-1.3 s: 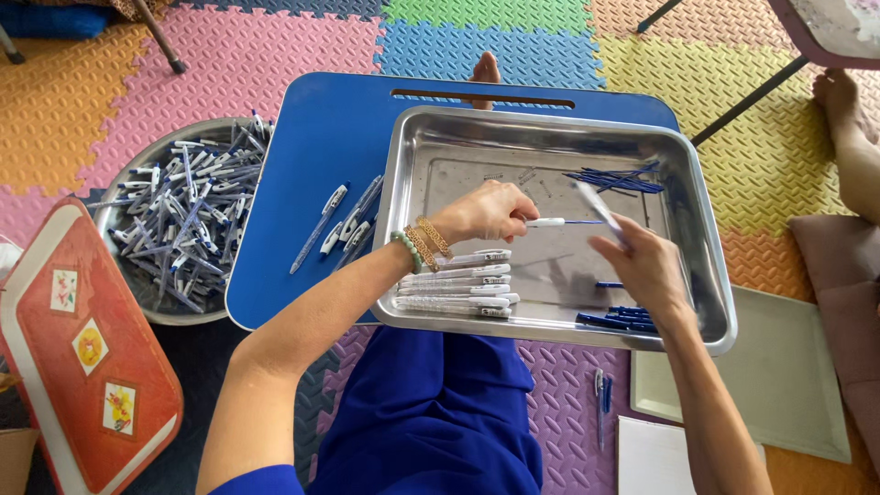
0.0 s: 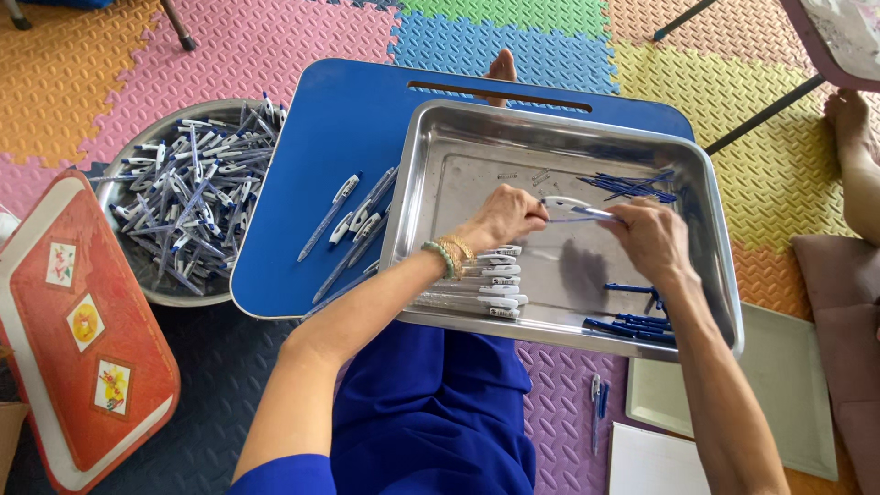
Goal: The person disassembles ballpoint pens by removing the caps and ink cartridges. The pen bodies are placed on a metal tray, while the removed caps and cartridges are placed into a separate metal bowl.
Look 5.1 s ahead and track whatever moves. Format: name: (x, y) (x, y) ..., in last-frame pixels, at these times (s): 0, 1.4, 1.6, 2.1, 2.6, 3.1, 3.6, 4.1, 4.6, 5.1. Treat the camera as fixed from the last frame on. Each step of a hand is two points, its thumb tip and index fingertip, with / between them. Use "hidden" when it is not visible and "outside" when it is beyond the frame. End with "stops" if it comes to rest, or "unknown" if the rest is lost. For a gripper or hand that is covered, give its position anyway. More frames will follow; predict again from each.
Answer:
blue and white ballpoint pen: (594, 212) (705, 260) (675, 263) (609, 267) (562, 271) (555, 271) (527, 336) (572, 238) (732, 243) (613, 211)
blue and white ballpoint pen: (509, 220) (462, 254) (462, 254) (462, 254) hidden hidden hidden hidden hidden hidden
blue and white ballpoint pen: (329, 217) (321, 213) (317, 217) (387, 225) (449, 268) (452, 273) (454, 279) (464, 283) (466, 286) (486, 268)
left hand: (545, 225)/(549, 222) (336, 214)/(330, 207) (334, 221)/(329, 209) (391, 245)/(402, 207) (462, 275)/(471, 241) (467, 282)/(477, 245) (473, 280)/(478, 248) (481, 284)/(497, 254) (478, 296)/(498, 267) (499, 274)/(516, 253)
right hand: (602, 219)/(605, 213) (680, 264)/(648, 282) (640, 260)/(616, 279) (547, 270)/(545, 259) (485, 258)/(495, 255) (484, 256)/(494, 254) (469, 274)/(478, 273) (531, 246)/(514, 252) (691, 246)/(678, 261) (598, 233)/(581, 238)

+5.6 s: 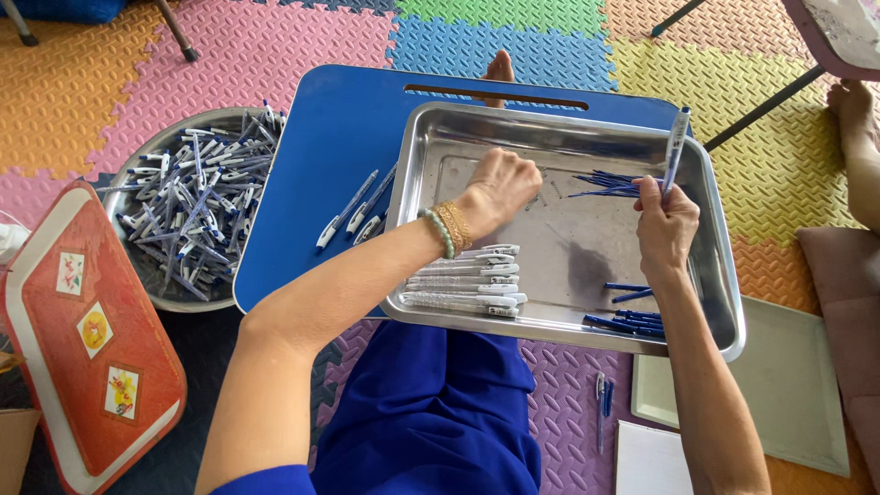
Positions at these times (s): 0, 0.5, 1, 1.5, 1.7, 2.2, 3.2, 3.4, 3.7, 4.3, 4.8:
blue and white ballpoint pen: (671, 165) (690, 155) (737, 190) (648, 257) (516, 279) (525, 284) (575, 318) (577, 321) (525, 379) (612, 224) (673, 265)
blue and white ballpoint pen: (495, 186) (470, 179) (460, 244) stops
blue and white ballpoint pen: (346, 210) (346, 210) (343, 206) (331, 172) (416, 276) (471, 332) (464, 323) (462, 322) (460, 315) (461, 315) (456, 305)
blue pen plunger: hidden hidden hidden hidden hidden hidden hidden hidden hidden (539, 266) (643, 304)
left hand: (514, 185)/(514, 181) (475, 191)/(478, 195) (384, 188)/(388, 171) (351, 187)/(348, 174) (427, 271)/(435, 265) (476, 335)/(485, 295) (470, 328)/(486, 294) (473, 327)/(483, 293) (472, 313)/(482, 284) (467, 319)/(487, 289) (461, 313)/(486, 284)
right hand: (650, 177)/(637, 187) (662, 167)/(645, 179) (721, 189)/(680, 204) (620, 254)/(594, 265) (512, 274)/(477, 277) (482, 302)/(479, 297) (497, 305)/(511, 303) (485, 303)/(505, 306) (473, 313)/(480, 322) (574, 233)/(552, 258) (671, 277)/(669, 291)

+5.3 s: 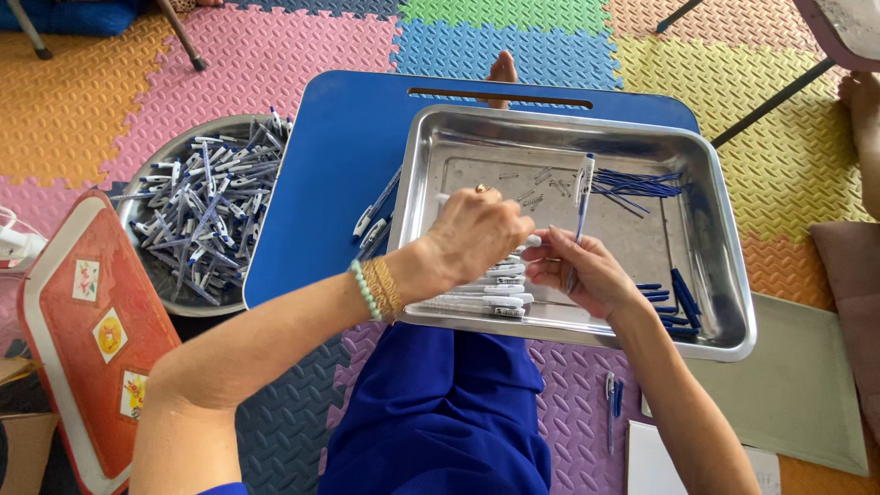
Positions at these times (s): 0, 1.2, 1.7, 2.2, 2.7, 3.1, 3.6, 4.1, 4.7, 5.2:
blue and white ballpoint pen: (582, 213) (707, 173) (698, 224) (538, 268) (557, 267) (602, 308) (586, 308) (580, 342) (593, 255) (691, 235)
blue and white ballpoint pen: (488, 220) (473, 243) stops
blue and white ballpoint pen: (377, 205) (377, 205) (365, 187) (485, 336) (484, 308) (480, 317) (481, 316) (481, 318) (487, 306) (475, 308)
left hand: (497, 228)/(509, 235) (444, 238)/(447, 223) (353, 197)/(355, 195) (485, 318)/(500, 317) (495, 320)/(503, 292) (490, 321)/(501, 288) (495, 322)/(503, 285) (498, 320)/(505, 288) (499, 314)/(515, 286) (490, 312)/(512, 277)
right hand: (555, 232)/(531, 234) (681, 185)/(672, 180) (671, 221)/(632, 250) (519, 277)/(483, 276) (526, 278)/(502, 282) (519, 300)/(522, 298) (492, 301)/(502, 297) (496, 303)/(507, 304) (546, 261)/(532, 269) (670, 257)/(652, 275)

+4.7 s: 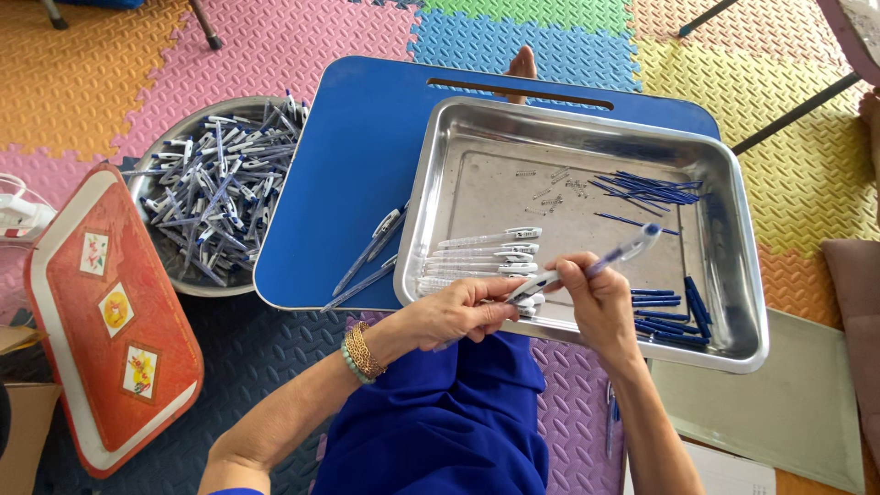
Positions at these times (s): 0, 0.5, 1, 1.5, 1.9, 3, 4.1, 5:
blue and white ballpoint pen: (612, 257) (710, 243) (616, 201) (673, 172) (686, 189) (682, 256) (582, 285) (596, 241)
blue and white ballpoint pen: (502, 302) (489, 304) (534, 213) (513, 152) (499, 266) (486, 240) stops
blue and white ballpoint pen: (367, 252) (367, 252) (367, 252) (367, 252) (367, 252) (352, 226) (476, 291) (489, 310)
thin blue ink cartridge: hidden hidden hidden (611, 192) (634, 212) hidden hidden hidden
left hand: (512, 311)/(529, 285) (504, 309)/(527, 276) (546, 226)/(554, 224) (526, 161)/(526, 165) (509, 262)/(505, 271) (362, 226)/(362, 216) (482, 294)/(497, 261) (503, 310)/(524, 277)
right hand: (563, 261)/(548, 268) (687, 264)/(667, 281) (600, 213)/(572, 220) (646, 192)/(644, 200) (673, 207)/(669, 218) (621, 250)/(611, 258) (507, 271)/(513, 271) (557, 246)/(540, 259)

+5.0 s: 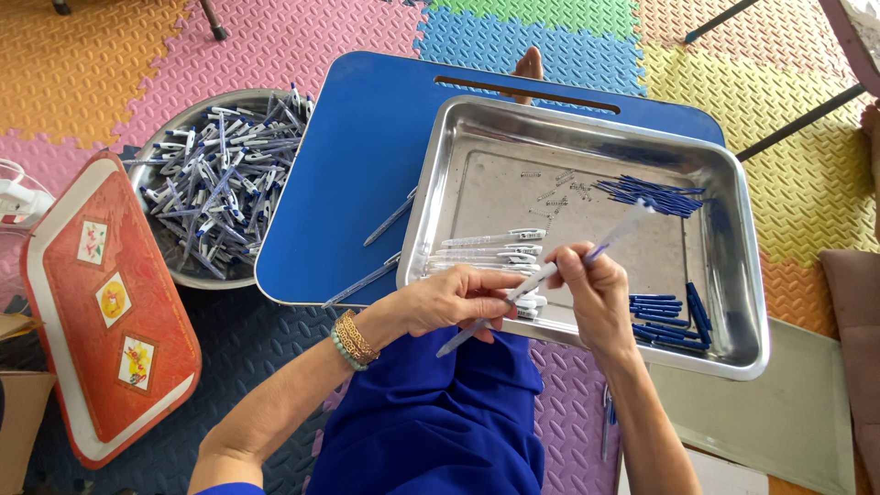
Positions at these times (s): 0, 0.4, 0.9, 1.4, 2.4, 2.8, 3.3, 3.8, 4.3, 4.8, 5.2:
blue and white ballpoint pen: (605, 243) (764, 228) (672, 221) (711, 170) (639, 251) (681, 265) (642, 285) (625, 279) (617, 277) (541, 354) (609, 297)
blue and white ballpoint pen: (495, 309) (497, 312) (521, 269) (545, 179) (494, 241) (494, 241) (494, 241) hidden hidden hidden hidden
blue and white ballpoint pen: (390, 219) (390, 219) (390, 219) (390, 219) (390, 219) (393, 208) (446, 223) (494, 269) (500, 275) (511, 268) (508, 275)
blue pen plunger: hidden (674, 254) (659, 270) (647, 284) (638, 282) hidden hidden hidden hidden hidden hidden
thin blue ink cartridge: hidden (586, 263) (600, 236) (626, 204) hidden hidden hidden hidden hidden hidden hidden
left hand: (508, 310)/(531, 277) (507, 314)/(534, 287) (532, 271)/(552, 251) (551, 184)/(551, 183) (400, 208)/(401, 185) (384, 216)/(382, 213) (449, 236)/(462, 216) (495, 264)/(517, 248) (502, 276)/(517, 246) (508, 276)/(517, 247) (512, 269)/(531, 250)
right hand: (565, 247)/(548, 260) (713, 236)/(693, 248) (639, 230)/(617, 226) (678, 184)/(665, 191) (644, 263)/(640, 265) (673, 286)/(664, 297) (567, 271)/(563, 267) (550, 260)/(554, 257) (542, 262)/(547, 260) (515, 281)/(517, 283) (546, 265)/(555, 267)

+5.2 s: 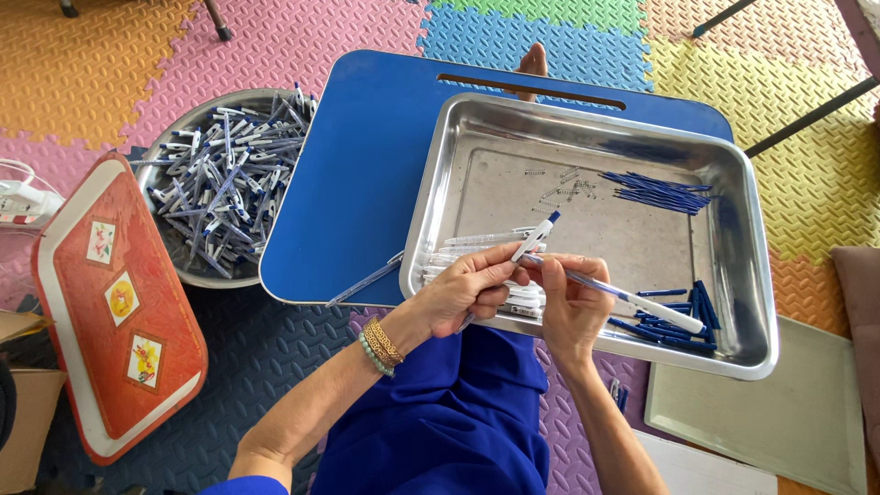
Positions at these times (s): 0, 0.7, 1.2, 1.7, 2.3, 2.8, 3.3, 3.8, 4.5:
blue and white ballpoint pen: (612, 292) (629, 295) (668, 224) (694, 242) (691, 189) (714, 190) (624, 268) (689, 249) (603, 317)
blue and white ballpoint pen: (509, 269) (515, 263) (511, 285) (535, 240) (530, 168) (495, 238) stops
blue and white ballpoint pen: (366, 279) (366, 279) (366, 279) (366, 279) (366, 279) (366, 279) (366, 279) (366, 279) (404, 296)
blue pen plunger: hidden hidden (596, 253) (650, 277) (615, 277) (615, 277) (618, 288) (630, 292) (630, 292)
thin blue ink cartridge: hidden hidden hidden hidden (621, 198) (687, 227) (657, 214) stops
left hand: (513, 264)/(533, 245) (520, 264)/(534, 236) (527, 282)/(540, 266) (556, 247)/(566, 236) (542, 172)/(541, 180) (518, 237)/(503, 240) (499, 253)/(501, 250) (383, 253)/(386, 224) (403, 305)/(414, 270)
right hand: (548, 259)/(557, 262) (583, 254)/(567, 270) (647, 220)/(625, 249) (676, 253)/(666, 252) (658, 201)/(657, 208) (695, 197)/(695, 201) (621, 282)/(627, 277) (671, 237)/(648, 250) (537, 312)/(541, 304)

